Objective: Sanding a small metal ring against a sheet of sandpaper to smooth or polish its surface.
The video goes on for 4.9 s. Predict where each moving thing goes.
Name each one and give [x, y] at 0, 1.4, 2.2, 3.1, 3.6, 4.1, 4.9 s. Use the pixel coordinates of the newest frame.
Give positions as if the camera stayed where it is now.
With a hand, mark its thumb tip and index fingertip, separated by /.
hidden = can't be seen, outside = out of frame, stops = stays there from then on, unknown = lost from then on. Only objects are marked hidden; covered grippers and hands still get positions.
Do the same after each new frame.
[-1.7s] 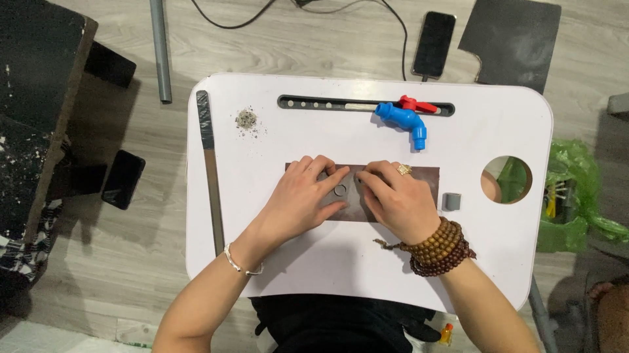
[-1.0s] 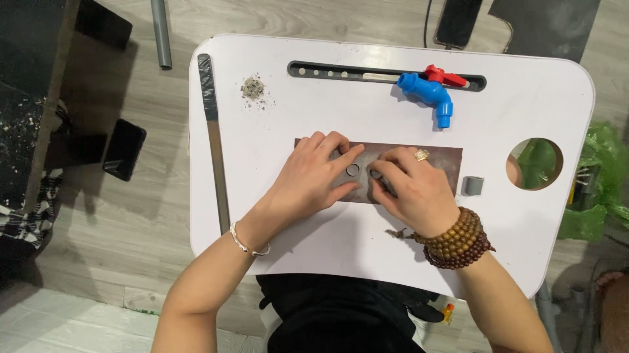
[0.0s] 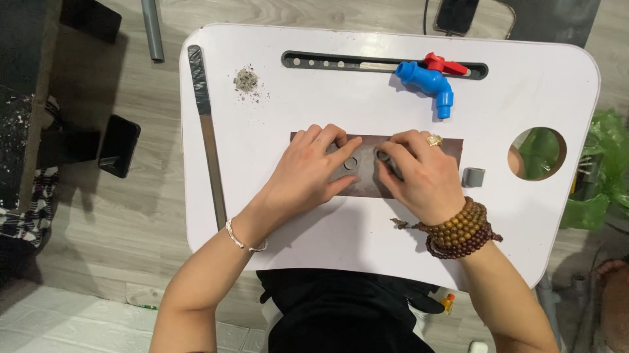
small gray ring: [383, 156] [381, 157] [381, 155] [373, 164] [379, 157] [384, 157] [380, 161]
right hand: [381, 158]/[385, 148] [382, 159]/[384, 151] [380, 158]/[382, 148] [377, 167]/[374, 160] [381, 160]/[379, 150] stops

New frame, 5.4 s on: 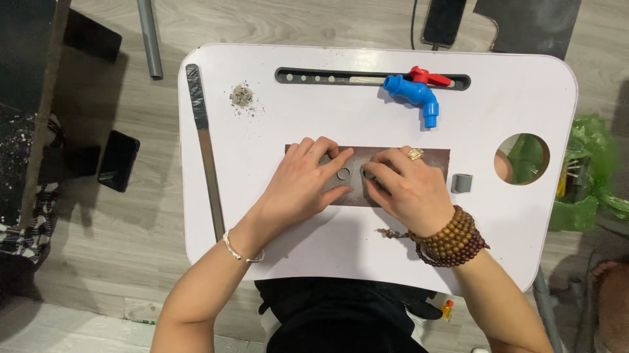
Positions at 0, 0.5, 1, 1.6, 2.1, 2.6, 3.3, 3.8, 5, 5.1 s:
small gray ring: [369, 173] [366, 170] [369, 163] [361, 169] [368, 165] [365, 163] [372, 169] [369, 171] [369, 158] [356, 163]
right hand: [371, 177]/[371, 171] [367, 174]/[366, 166] [372, 166]/[371, 157] [362, 173]/[361, 164] [369, 169]/[367, 159] [370, 167]/[367, 157] [373, 171]/[373, 162] [372, 176]/[370, 168] [370, 161]/[370, 152] [360, 167]/[358, 159]

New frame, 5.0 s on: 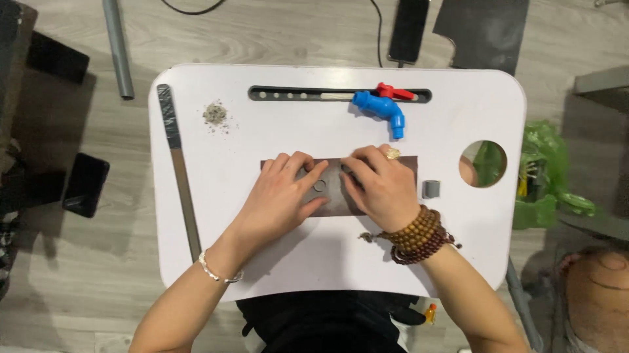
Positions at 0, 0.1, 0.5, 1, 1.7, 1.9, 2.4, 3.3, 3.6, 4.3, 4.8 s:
small gray ring: [347, 168] [335, 174] [336, 168] [345, 163] [352, 157] [351, 160] [348, 171] [347, 174] [332, 187] [341, 182] [359, 184]
right hand: [348, 171]/[347, 162] [338, 177]/[336, 169] [343, 180]/[348, 172] [352, 178]/[356, 165] [361, 166]/[360, 146] [356, 167]/[355, 154] [347, 178]/[344, 166] [348, 176]/[339, 167] [352, 173]/[341, 171] [341, 187]/[336, 176] [360, 191]/[356, 173]

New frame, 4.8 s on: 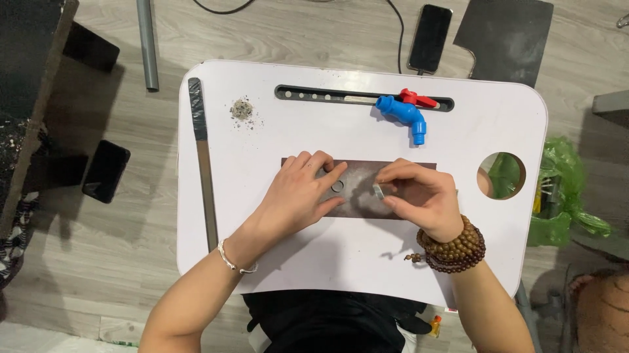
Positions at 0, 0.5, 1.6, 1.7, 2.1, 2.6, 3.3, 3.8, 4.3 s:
small gray ring: [378, 191] [367, 181] [363, 173] [356, 177] [356, 178] [360, 171] [355, 171] [359, 169] [365, 172]
left hand: [340, 199]/[342, 167] [340, 196]/[341, 164] [338, 198]/[341, 162] [341, 200]/[342, 163] [339, 200]/[340, 163] [333, 211]/[335, 165] stops
right hand: [382, 198]/[379, 180] [372, 185]/[362, 172] [364, 177]/[364, 169] [356, 181]/[356, 173] [356, 181]/[355, 171] [361, 173]/[360, 165] [355, 172]/[355, 164] [361, 172]/[361, 164] [362, 175]/[367, 166]

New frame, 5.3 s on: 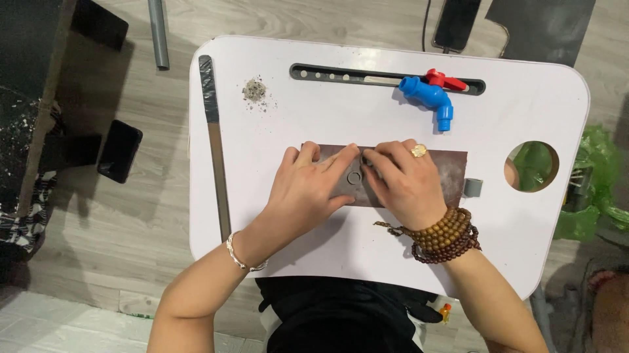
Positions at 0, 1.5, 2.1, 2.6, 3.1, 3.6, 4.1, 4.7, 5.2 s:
small gray ring: [368, 160] [366, 193] [368, 194] [371, 184] [387, 196] [381, 194] [400, 201] [393, 166] [399, 158]
right hand: [369, 164]/[367, 153] [367, 194]/[365, 187] [367, 194]/[365, 188] [371, 186]/[369, 179] [387, 198]/[386, 190] [381, 196]/[380, 187] [396, 202]/[399, 194] [395, 168]/[398, 159] [395, 162]/[398, 153]

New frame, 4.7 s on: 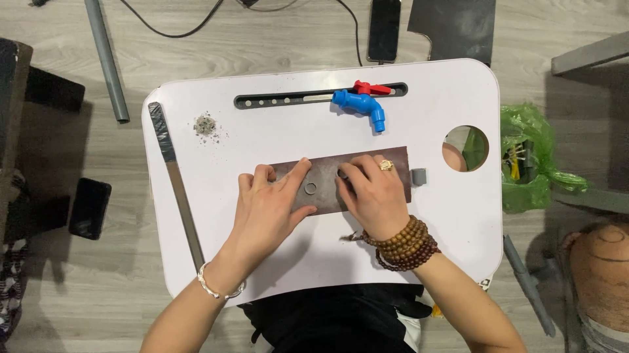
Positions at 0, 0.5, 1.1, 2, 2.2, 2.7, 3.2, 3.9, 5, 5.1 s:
small gray ring: [343, 173] [346, 165] [342, 171] [318, 167] [318, 161] [324, 163] [318, 171] [322, 165] [308, 169] [317, 170]
left hand: [311, 209]/[307, 162] [311, 211]/[305, 164] [310, 205]/[303, 157] [313, 201]/[302, 151] [313, 203]/[303, 152] [313, 203]/[302, 152] [311, 205]/[300, 152] [303, 206]/[295, 151] [299, 213]/[290, 149] [299, 213]/[289, 151]
right hand: [345, 174]/[346, 165] [344, 168]/[345, 160] [340, 178]/[339, 167] [321, 171]/[316, 163] [323, 162]/[316, 155] [330, 165]/[322, 157] [320, 174]/[317, 165] [323, 170]/[320, 161] [307, 172]/[307, 164] [318, 174]/[317, 166]

